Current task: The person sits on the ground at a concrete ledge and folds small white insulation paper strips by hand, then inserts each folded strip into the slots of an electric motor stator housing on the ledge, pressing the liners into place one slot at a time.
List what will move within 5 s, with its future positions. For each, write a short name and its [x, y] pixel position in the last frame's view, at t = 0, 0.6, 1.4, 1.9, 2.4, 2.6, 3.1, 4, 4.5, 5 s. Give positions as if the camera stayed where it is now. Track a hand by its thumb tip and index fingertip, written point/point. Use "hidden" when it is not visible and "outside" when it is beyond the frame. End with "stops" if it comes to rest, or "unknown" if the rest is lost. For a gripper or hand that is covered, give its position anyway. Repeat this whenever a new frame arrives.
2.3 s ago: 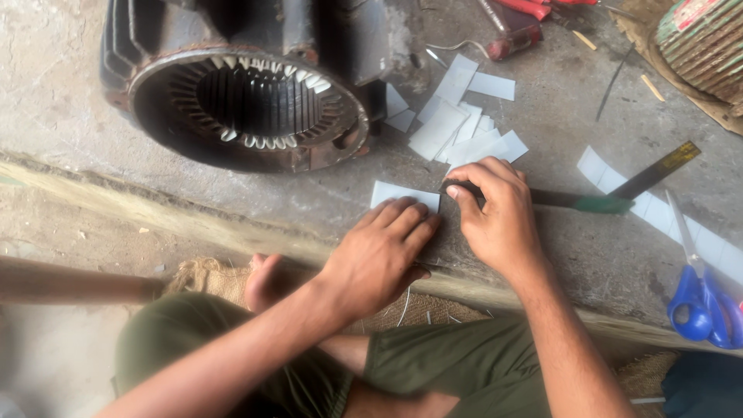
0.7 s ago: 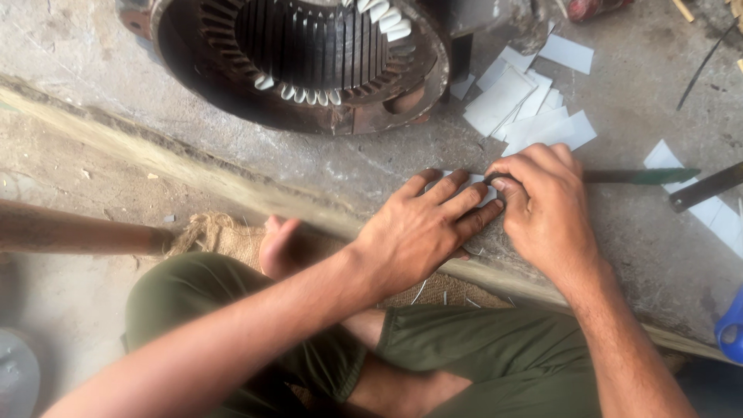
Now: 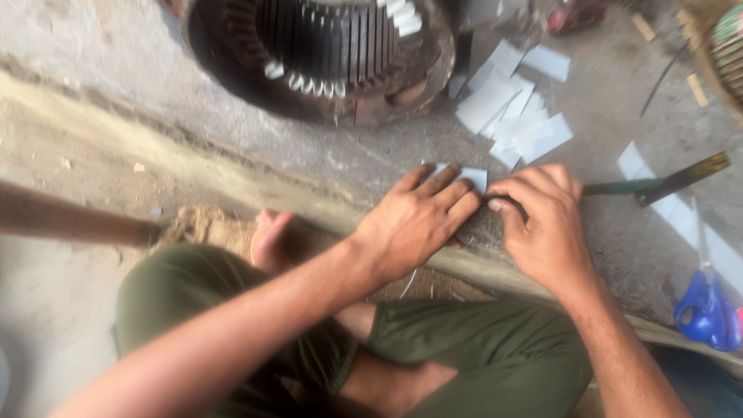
white insulation paper strip: [457, 178] [466, 176] [371, 280] [343, 290] [319, 235] [317, 218] [298, 103] [294, 90] [292, 86] [301, 84]
black blade with green tape: [583, 190] [571, 174] [460, 133] stops
left hand: [451, 232]/[474, 188] [452, 230]/[485, 200] [354, 242]/[358, 235] [304, 259]/[322, 242] [304, 223]/[313, 225] [301, 203]/[311, 202] [282, 148]/[282, 99] [282, 147]/[282, 87] [280, 151]/[279, 83] [251, 131]/[254, 103]
right hand: [500, 199]/[494, 191] [503, 159]/[499, 156] [407, 242]/[404, 237] [344, 255]/[344, 254] [331, 258]/[329, 227] [324, 239]/[320, 204] [303, 123]/[302, 87] [301, 107]/[313, 78] [299, 99]/[321, 99] [304, 87]/[306, 116]

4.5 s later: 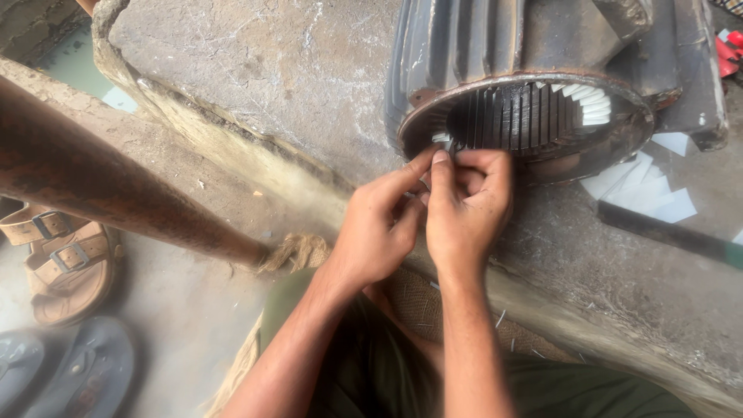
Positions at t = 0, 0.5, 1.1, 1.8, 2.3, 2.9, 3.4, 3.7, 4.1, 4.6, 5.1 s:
left hand: [419, 202]/[432, 146] [404, 185]/[413, 162] [398, 185]/[403, 165] [405, 187]/[404, 167] [385, 177]/[389, 164] [408, 157]/[365, 109] [429, 182]/[427, 151] [434, 176]/[440, 144] [433, 171]/[440, 148] [421, 192]/[437, 147] [416, 192]/[435, 145]
right hand: [440, 158]/[458, 160] [444, 147]/[442, 173] [445, 148]/[437, 170] [436, 148]/[440, 158] [409, 201]/[436, 160] [434, 190]/[448, 156] [443, 193]/[449, 153] [448, 193]/[447, 153] [448, 194]/[449, 153] [477, 230]/[483, 193] [494, 248]/[502, 210]

